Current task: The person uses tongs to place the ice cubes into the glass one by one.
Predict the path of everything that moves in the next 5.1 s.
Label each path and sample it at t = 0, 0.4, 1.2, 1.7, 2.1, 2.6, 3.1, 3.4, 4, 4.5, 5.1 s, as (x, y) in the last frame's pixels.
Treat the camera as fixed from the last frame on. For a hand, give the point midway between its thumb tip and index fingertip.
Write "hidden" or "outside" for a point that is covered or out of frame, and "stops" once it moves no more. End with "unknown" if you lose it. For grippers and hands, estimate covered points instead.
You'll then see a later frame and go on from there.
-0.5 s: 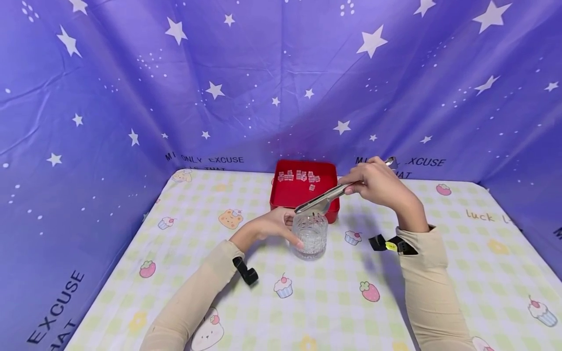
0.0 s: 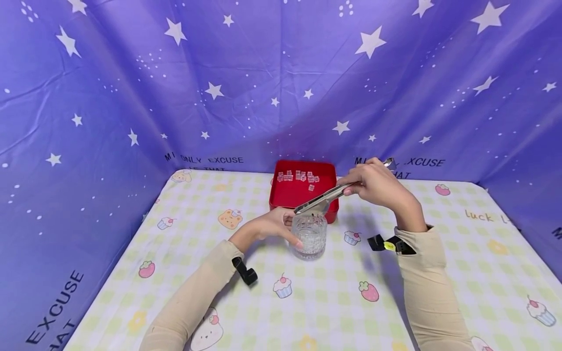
metal tongs: (338, 189) (339, 189) (336, 180) (345, 156) (342, 153) (320, 155) (318, 159) (316, 159) (316, 161) (316, 161) (316, 166)
right hand: (348, 190) (349, 189) (348, 178) (354, 156) (351, 150) (328, 153) (325, 159) (323, 160) (323, 161) (323, 161) (325, 166)

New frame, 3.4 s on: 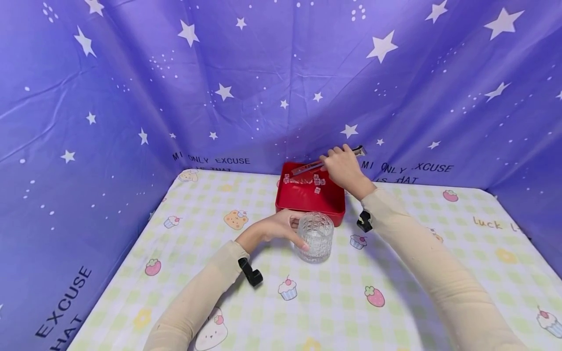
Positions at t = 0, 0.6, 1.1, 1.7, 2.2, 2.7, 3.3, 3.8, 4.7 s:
metal tongs: (323, 162) (323, 163) (323, 163) (324, 169) (326, 173) (322, 174) (321, 176) (323, 172) (354, 149)
right hand: (331, 163) (330, 163) (330, 164) (332, 169) (334, 175) (331, 175) (334, 180) (335, 173) (366, 147)

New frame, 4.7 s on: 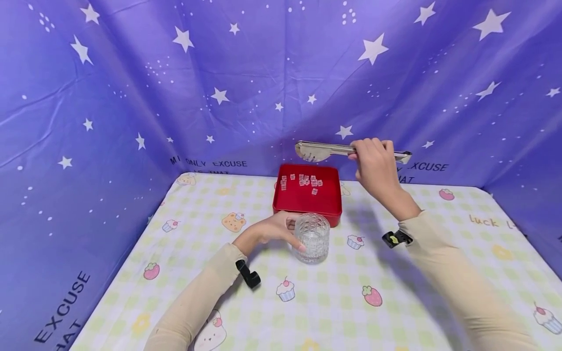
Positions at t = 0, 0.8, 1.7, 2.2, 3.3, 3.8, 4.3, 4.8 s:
metal tongs: (348, 150) (347, 172) (346, 194) (347, 197) (344, 201) (343, 180) (334, 167) (319, 165)
small clear ice cube: (300, 150) (302, 180) (302, 210) hidden hidden hidden hidden hidden
right hand: (360, 147) (362, 171) (360, 191) (360, 196) (358, 200) (352, 176) (341, 165) (326, 163)

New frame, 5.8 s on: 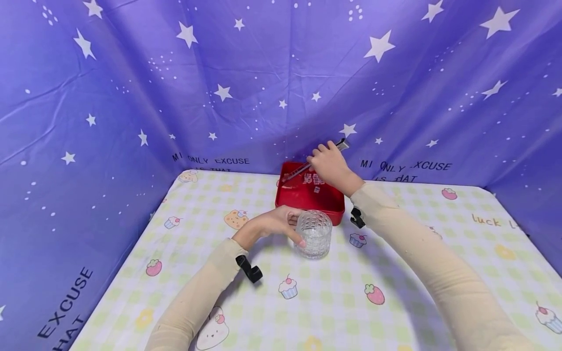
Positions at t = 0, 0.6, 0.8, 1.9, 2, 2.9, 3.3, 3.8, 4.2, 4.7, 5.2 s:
metal tongs: (313, 163) (312, 169) (313, 170) (331, 158) (334, 156) (355, 162) (349, 174) (349, 179) (351, 185) (349, 189) (347, 191)
small clear ice cube: hidden hidden (285, 185) (288, 164) (290, 162) (305, 169) (302, 185) (303, 194) (306, 203) hidden hidden
right hand: (317, 164) (319, 171) (319, 171) (342, 154) (344, 152) (365, 162) (359, 173) (359, 179) (361, 186) (359, 190) (357, 192)

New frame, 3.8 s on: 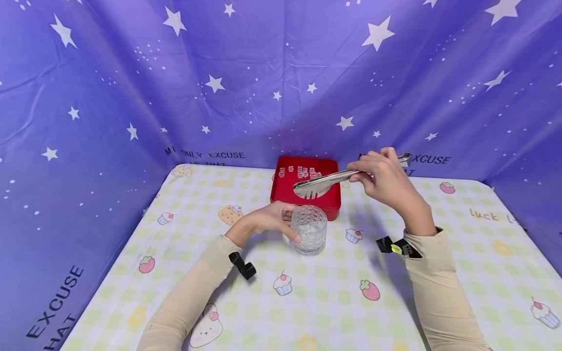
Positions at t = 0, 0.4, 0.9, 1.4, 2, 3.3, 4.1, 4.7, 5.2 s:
metal tongs: (345, 175) (348, 181) (345, 185) (343, 186) (344, 186) (348, 137) (314, 153) (308, 157) (308, 157)
right hand: (356, 175) (358, 182) (356, 186) (354, 188) (354, 188) (356, 130) (321, 148) (316, 151) (316, 152)

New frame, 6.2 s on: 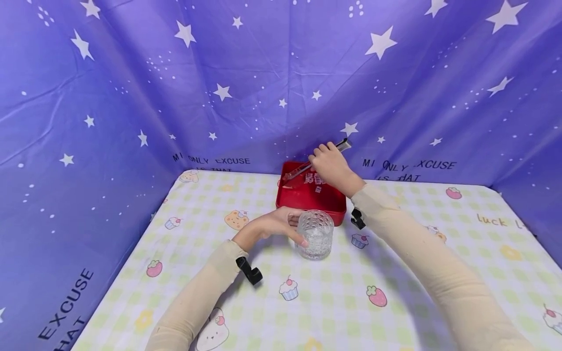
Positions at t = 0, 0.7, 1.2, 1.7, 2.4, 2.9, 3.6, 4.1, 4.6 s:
metal tongs: (313, 163) (324, 168) (323, 170) (325, 169) (341, 158) (350, 175) (354, 187) (350, 190) (349, 193)
small clear ice cube: hidden (294, 186) (289, 183) (291, 179) (295, 168) (304, 185) (307, 205) hidden hidden
right hand: (320, 164) (331, 169) (332, 170) (333, 169) (350, 159) (361, 175) (364, 187) (360, 192) (358, 194)

